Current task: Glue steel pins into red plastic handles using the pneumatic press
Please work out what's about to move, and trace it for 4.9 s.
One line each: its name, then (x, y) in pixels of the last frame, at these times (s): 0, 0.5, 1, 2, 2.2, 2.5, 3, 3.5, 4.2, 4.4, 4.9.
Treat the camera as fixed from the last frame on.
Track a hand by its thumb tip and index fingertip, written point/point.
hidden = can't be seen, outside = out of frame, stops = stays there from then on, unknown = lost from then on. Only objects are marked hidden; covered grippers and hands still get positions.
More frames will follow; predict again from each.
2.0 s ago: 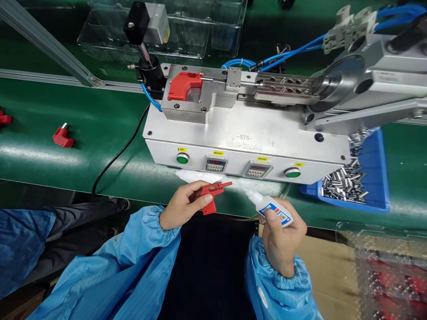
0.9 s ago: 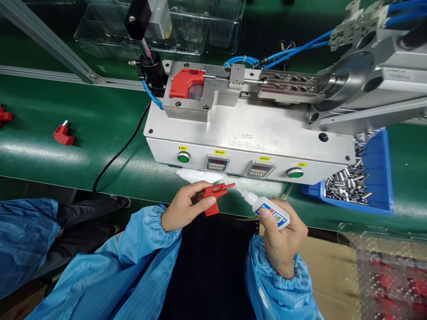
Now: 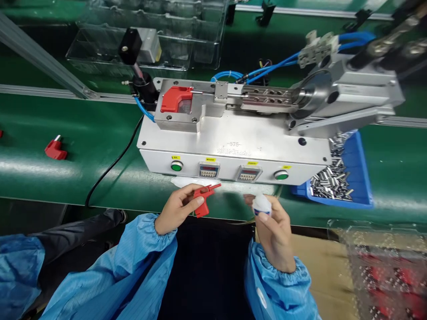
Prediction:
white glue bottle: (262, 205) (246, 196) stops
red plastic handle with steel pin: (175, 98) (175, 98) (175, 98) (175, 98) (175, 98) (175, 98) (175, 98) (178, 92) (246, 136) (251, 136) (251, 136)
red plastic handle: (203, 198) (199, 203) (196, 205) (191, 188) (188, 188) (181, 189) (184, 189) (194, 190) (184, 88) (189, 89) (178, 99)
steel pin: hidden hidden hidden (281, 131) (218, 78) (210, 78) (211, 87) hidden hidden hidden (213, 90)
left hand: (207, 193)/(209, 190) (205, 199)/(202, 192) (200, 202)/(199, 192) (198, 190)/(198, 181) (193, 188)/(195, 178) (185, 189)/(190, 181) (187, 187)/(189, 180) (199, 191)/(198, 182) (177, 95)/(179, 87) (184, 93)/(183, 91) (176, 152)/(180, 153)
right hand: (258, 207)/(254, 198) (252, 209)/(253, 196) (301, 175)/(307, 180) (281, 130)/(277, 129) (226, 84)/(216, 83) (215, 83)/(206, 85) (216, 86)/(214, 96) (195, 86)/(188, 90) (259, 129)/(253, 130) (278, 145)/(269, 139) (299, 176)/(292, 167)

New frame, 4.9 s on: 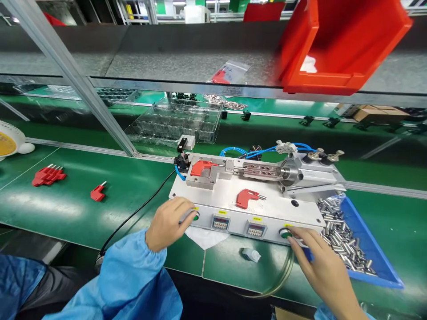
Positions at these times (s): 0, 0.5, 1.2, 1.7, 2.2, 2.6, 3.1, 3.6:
red plastic handle with steel pin: (246, 197) (246, 197) (246, 197) (237, 209) (217, 254) (216, 253) (214, 253) (216, 243)
left hand: (193, 205)/(195, 205) (194, 214)/(193, 216) (236, 213)/(234, 200) (238, 213)/(241, 203) (217, 247)/(226, 237) (218, 249)/(228, 236) (217, 245)/(228, 238) (217, 249)/(226, 229)
right hand: (288, 234)/(282, 225) (286, 233)/(285, 231) (283, 255)/(280, 250) (280, 254)/(276, 251) (271, 249)/(270, 251) stops

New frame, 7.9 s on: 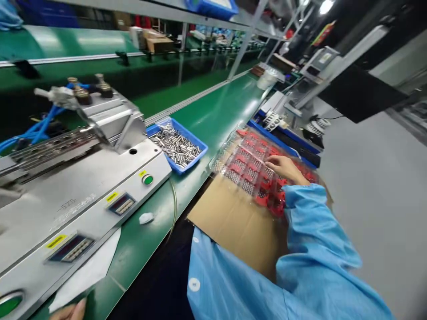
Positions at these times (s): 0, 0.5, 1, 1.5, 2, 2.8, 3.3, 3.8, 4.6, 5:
white glue bottle: (146, 218) (146, 218) (146, 218) (146, 218) (142, 209) (141, 222) (141, 222) (140, 220) (136, 214) (136, 214)
red plastic handle: hidden (268, 187) (278, 176) (143, 230) (83, 271) (92, 265) (95, 263) (93, 266) (80, 283) (73, 291)
right hand: (264, 164)/(263, 168) (264, 192)/(266, 188) (268, 178)/(272, 180) (131, 234)/(134, 232) (135, 216)/(134, 205) (128, 230)/(129, 230) (128, 229)/(131, 228) (130, 227)/(134, 224) (162, 193)/(154, 190) (175, 154)/(174, 154)

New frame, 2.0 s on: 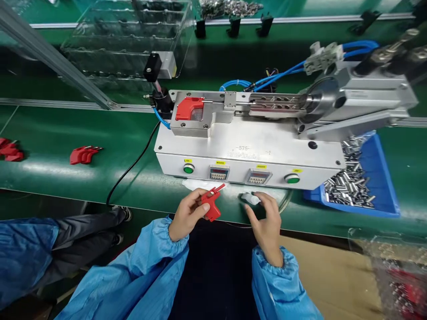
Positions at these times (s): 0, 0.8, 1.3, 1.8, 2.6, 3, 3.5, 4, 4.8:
white glue bottle: (250, 199) (253, 215) (254, 216) (255, 214) (255, 204) stops
red plastic handle: (211, 204) (212, 204) (213, 204) (212, 205) (199, 202) (193, 201) (189, 195) (191, 194) (186, 191)
steel pin: hidden hidden hidden hidden hidden hidden (421, 173) (224, 87) (218, 93)
right hand: (248, 202)/(253, 194) (248, 214)/(246, 213) (249, 213)/(247, 212) (252, 214)/(249, 211) (287, 214)/(283, 203) (326, 186)/(327, 187) (401, 174)/(387, 163) (230, 90)/(234, 96) (219, 92)/(221, 104)

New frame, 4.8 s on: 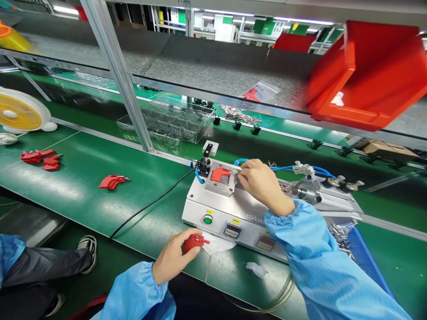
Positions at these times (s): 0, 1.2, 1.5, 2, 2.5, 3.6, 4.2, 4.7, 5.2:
red plastic handle: (220, 174) (264, 215) (263, 216) (262, 218) (262, 218) (258, 262) (271, 287) (269, 284) (263, 272)
red plastic handle: (193, 243) (227, 172) (223, 174) (219, 179) stops
steel pin: hidden (278, 215) (277, 218) (279, 221) (279, 221) (288, 270) (299, 302) (294, 295) (292, 286)
left hand: (195, 248)/(202, 234) (222, 174)/(222, 171) (219, 176)/(218, 175) (206, 222)/(208, 221) (206, 218)/(208, 221) (271, 266)/(273, 263) (294, 279)/(289, 281) (297, 276)/(283, 281) (290, 281)/(279, 271)
right hand: (238, 172)/(237, 178) (273, 213)/(268, 213) (276, 218)/(270, 213) (301, 261)/(295, 253) (294, 254)/(292, 249) (302, 284)/(305, 264) (315, 296)/(307, 294) (310, 287)/(297, 288) (294, 282)/(295, 281)

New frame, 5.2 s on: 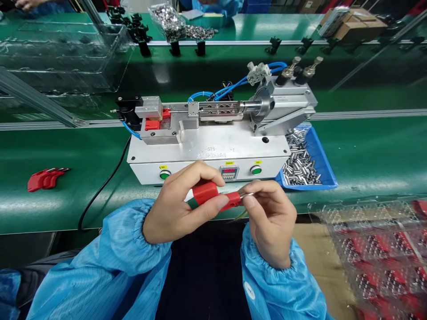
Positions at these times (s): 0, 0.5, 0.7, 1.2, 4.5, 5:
red plastic handle: (215, 196) (209, 200) (211, 200) (202, 201) hidden (40, 176)
red plastic handle: hidden hidden hidden hidden outside (362, 219)
steel pin: (246, 196) (235, 198) (229, 199) (226, 204) hidden hidden
left hand: (231, 195)/(223, 189) (202, 211)/(218, 186) (218, 203)/(222, 188) (216, 202)/(217, 196) unknown
right hand: (243, 192)/(245, 190) (233, 196)/(234, 195) (230, 198)/(229, 195) (217, 204)/(217, 207) outside unknown

